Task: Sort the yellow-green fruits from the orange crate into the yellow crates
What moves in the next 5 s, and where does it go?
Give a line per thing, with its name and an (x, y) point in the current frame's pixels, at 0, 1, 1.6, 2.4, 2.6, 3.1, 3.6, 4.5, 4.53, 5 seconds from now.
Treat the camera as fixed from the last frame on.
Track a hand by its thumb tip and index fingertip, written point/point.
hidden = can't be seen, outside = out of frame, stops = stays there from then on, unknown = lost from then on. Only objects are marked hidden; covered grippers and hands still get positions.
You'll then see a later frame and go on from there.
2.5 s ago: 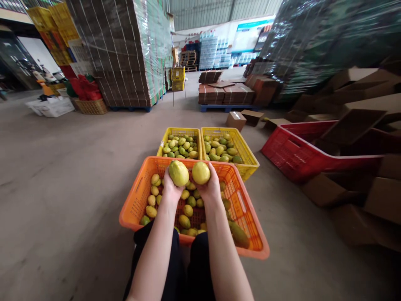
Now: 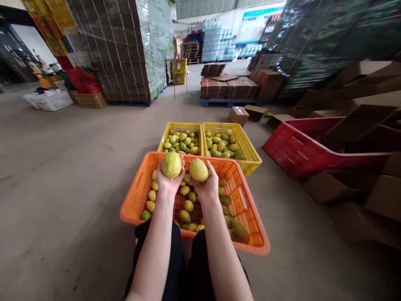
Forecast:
ridged yellow-green fruit: (171, 165) (173, 166) (172, 166) (172, 166) (174, 167) (181, 170) (181, 169) (207, 169) (207, 169) (198, 170)
smooth yellow fruit: (199, 170) (198, 171) (199, 170) (199, 170) (199, 166) (197, 161) (191, 163) (181, 168) (180, 167) (171, 165)
left hand: (164, 159)/(175, 153) (164, 157)/(176, 152) (163, 156)/(169, 153) (163, 157)/(169, 149) (166, 159)/(172, 150) (172, 162)/(179, 152) (173, 159)/(181, 154) (173, 155)/(180, 153) (172, 155)/(179, 153) (161, 156)/(166, 154)
right hand: (204, 161)/(197, 161) (203, 164)/(195, 161) (204, 163)/(197, 162) (205, 161)/(197, 159) (201, 160)/(203, 153) (192, 163)/(187, 156) (169, 179)/(181, 157) (218, 159)/(206, 158) (218, 158)/(206, 158) (203, 158)/(199, 160)

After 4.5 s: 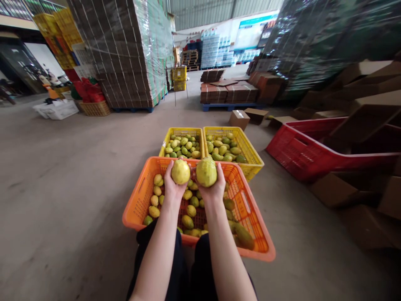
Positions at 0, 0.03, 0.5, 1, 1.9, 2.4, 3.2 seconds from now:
ridged yellow-green fruit: (206, 172) (206, 172) (197, 173) (192, 175) (187, 176) (190, 174) (190, 174)
smooth yellow fruit: (180, 172) (179, 171) (171, 170) (166, 172) (166, 178) (166, 173) (167, 171)
left hand: (173, 160)/(179, 157) (172, 160)/(179, 157) (161, 161)/(166, 159) (159, 164)/(165, 160) (158, 164)/(168, 165) (160, 169)/(164, 165) (162, 164)/(168, 159)
right hand: (216, 162)/(205, 162) (216, 162)/(204, 162) (202, 162)/(199, 164) (197, 164)/(191, 167) (180, 183)/(192, 166) (195, 167)/(191, 166) (195, 163)/(189, 164)

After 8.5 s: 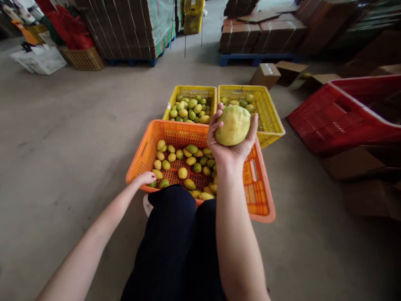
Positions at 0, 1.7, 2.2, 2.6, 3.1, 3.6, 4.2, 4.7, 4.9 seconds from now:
large bumpy yellow-green fruit: (232, 125) (223, 144) (222, 142) (219, 138) (221, 142) (216, 161) (214, 159) (212, 156) (214, 155)
bumpy green fruit with a pale side: (152, 184) hidden hidden hidden (192, 128) (186, 151) (189, 154) (187, 148) (184, 148)
right hand: (254, 109)/(234, 105) (234, 129)/(221, 129) (232, 128)/(220, 129) (233, 124)/(216, 126) (227, 131)/(224, 130) (224, 147)/(220, 148) (226, 145)/(216, 145) (218, 142)/(212, 145) (227, 140)/(219, 142)

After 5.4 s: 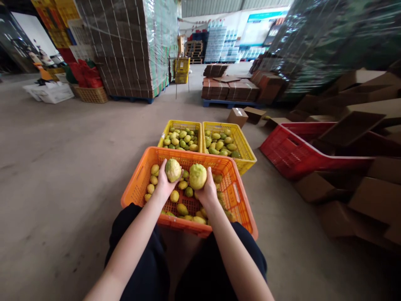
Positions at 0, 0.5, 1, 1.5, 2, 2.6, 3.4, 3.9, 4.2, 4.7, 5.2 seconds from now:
large bumpy yellow-green fruit: (197, 176) (199, 177) (198, 179) (197, 174) (196, 175) (200, 169) (200, 170) (203, 169) (201, 173) (196, 173) (198, 176)
bumpy green fruit with a pale side: (173, 170) (175, 168) (174, 167) (173, 167) (175, 167) (178, 165) (181, 166) (181, 165) (177, 168) (175, 167) (172, 166)
left hand: (167, 158)/(171, 161) (169, 159)/(175, 159) (170, 158)/(174, 159) (167, 163)/(173, 160) (172, 160)/(175, 161) (187, 172)/(174, 157) (189, 175)/(179, 159) (185, 167)/(178, 157) (172, 158)/(180, 161) (166, 159)/(176, 158) (165, 159)/(176, 157)
right hand: (206, 165)/(199, 167) (205, 168)/(198, 168) (205, 166)/(196, 169) (203, 169)/(195, 168) (198, 168)/(198, 168) (191, 173)/(204, 161) (191, 176)/(205, 162) (195, 171)/(205, 166) (205, 164)/(202, 165) stops

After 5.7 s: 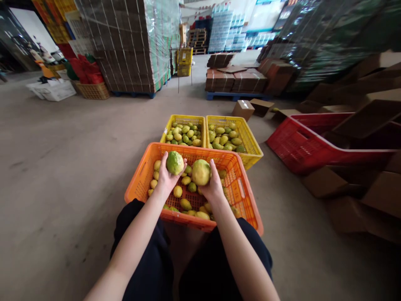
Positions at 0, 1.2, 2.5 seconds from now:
large bumpy yellow-green fruit: (201, 172) (201, 171) (209, 167)
right hand: (207, 159)/(201, 161) (204, 160)/(200, 162) (218, 160)/(210, 154)

